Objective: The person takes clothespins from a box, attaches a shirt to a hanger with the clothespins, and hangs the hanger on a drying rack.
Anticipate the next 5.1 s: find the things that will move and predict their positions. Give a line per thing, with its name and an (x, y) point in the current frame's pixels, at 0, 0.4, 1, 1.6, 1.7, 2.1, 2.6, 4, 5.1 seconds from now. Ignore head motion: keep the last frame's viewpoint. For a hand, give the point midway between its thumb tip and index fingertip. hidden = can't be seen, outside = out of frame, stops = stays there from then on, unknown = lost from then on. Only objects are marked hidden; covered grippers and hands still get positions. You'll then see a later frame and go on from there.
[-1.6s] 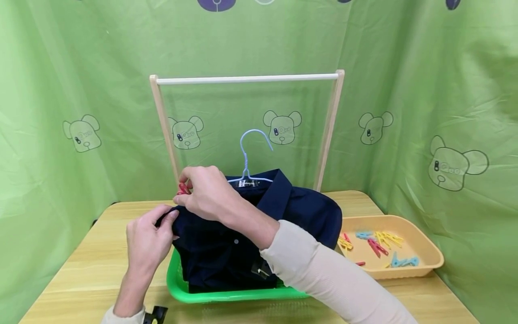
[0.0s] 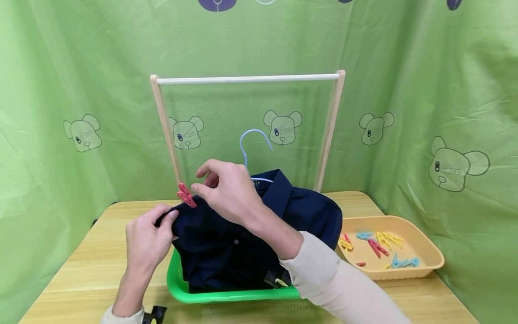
right hand: (208, 183) (219, 188) (243, 191) (281, 189) (287, 189) (310, 189) (322, 191) (354, 189) (354, 200)

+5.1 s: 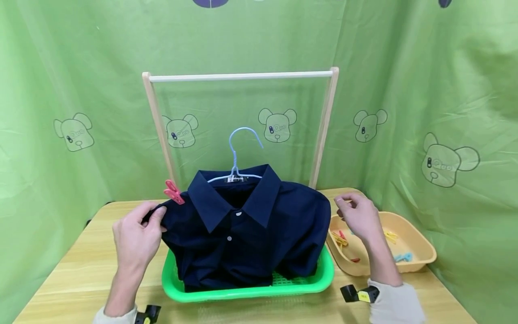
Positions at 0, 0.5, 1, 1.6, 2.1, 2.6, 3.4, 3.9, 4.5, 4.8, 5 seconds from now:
yellow clothespin: (340, 240) (340, 240) (340, 240) (340, 240) (339, 238) (338, 235) (338, 218) (337, 217) (339, 214) (343, 211) (344, 210)
right hand: (348, 197) (345, 213) (346, 223) (347, 231) (350, 234) (353, 233) (352, 221) (352, 222) (352, 213) (355, 206) (356, 204)

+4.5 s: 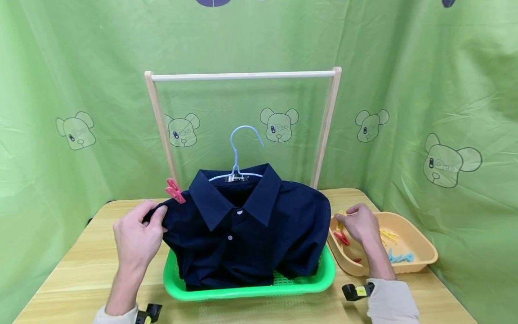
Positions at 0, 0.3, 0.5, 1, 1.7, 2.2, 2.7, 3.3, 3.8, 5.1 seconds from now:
yellow clothespin: (340, 214) (344, 211) (345, 211) (346, 205) (345, 191) (344, 187) (339, 185) (328, 184) (322, 185) (316, 186)
right hand: (353, 213) (356, 206) (358, 204) (359, 197) (361, 186) (359, 183) (356, 181) (345, 181) (338, 181) (332, 179)

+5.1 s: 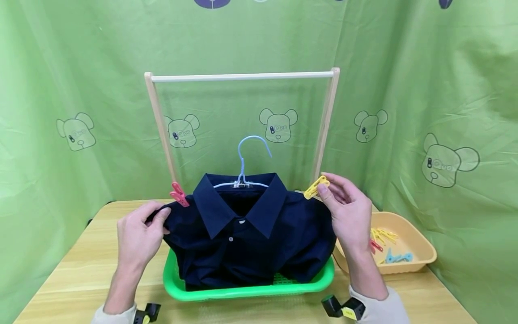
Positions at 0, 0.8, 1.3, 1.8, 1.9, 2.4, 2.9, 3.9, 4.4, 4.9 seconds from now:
yellow clothespin: (316, 187) (309, 191) (308, 193) (305, 195) (305, 195) (302, 197) (302, 195) stops
right hand: (332, 180) (326, 187) (326, 188) (322, 190) (321, 190) (318, 192) (317, 190) (314, 185) stops

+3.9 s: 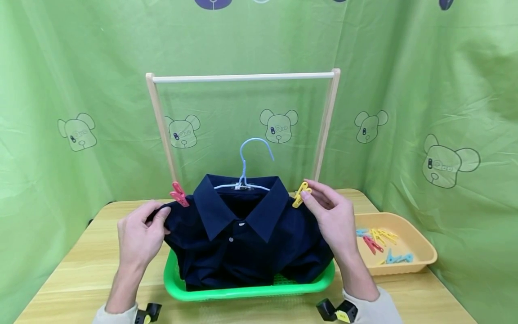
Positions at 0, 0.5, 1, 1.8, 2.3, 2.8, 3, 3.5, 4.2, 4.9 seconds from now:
yellow clothespin: (301, 194) (301, 193) (300, 193) (301, 193) (303, 191) (301, 187) (302, 188) (302, 187) stops
right hand: (315, 186) (316, 184) (318, 184) (323, 182) (330, 182) (327, 187) (327, 189) (325, 199) stops

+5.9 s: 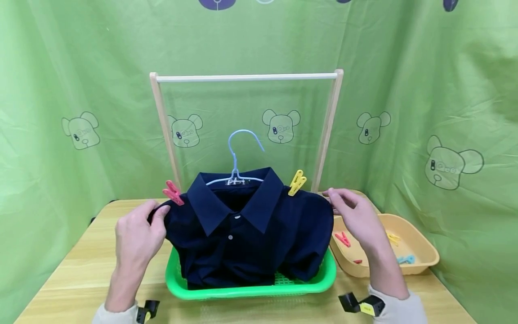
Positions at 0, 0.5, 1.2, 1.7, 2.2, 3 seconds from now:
navy button-up shirt: (244, 230) (238, 226) (234, 225) (234, 225) (235, 225) hidden
light blue wire hanger: (236, 168) (224, 160) (221, 158) (220, 158) (222, 158) hidden
red clothespin: (173, 193) (163, 189) (159, 189) (158, 189) (159, 189) hidden
yellow clothespin: (297, 183) (282, 170) (277, 163) (277, 163) (276, 161) hidden
left hand: (178, 209) (170, 205) (165, 206) stops
right hand: (337, 193) (340, 197) (333, 218) (329, 231) (328, 231) unknown

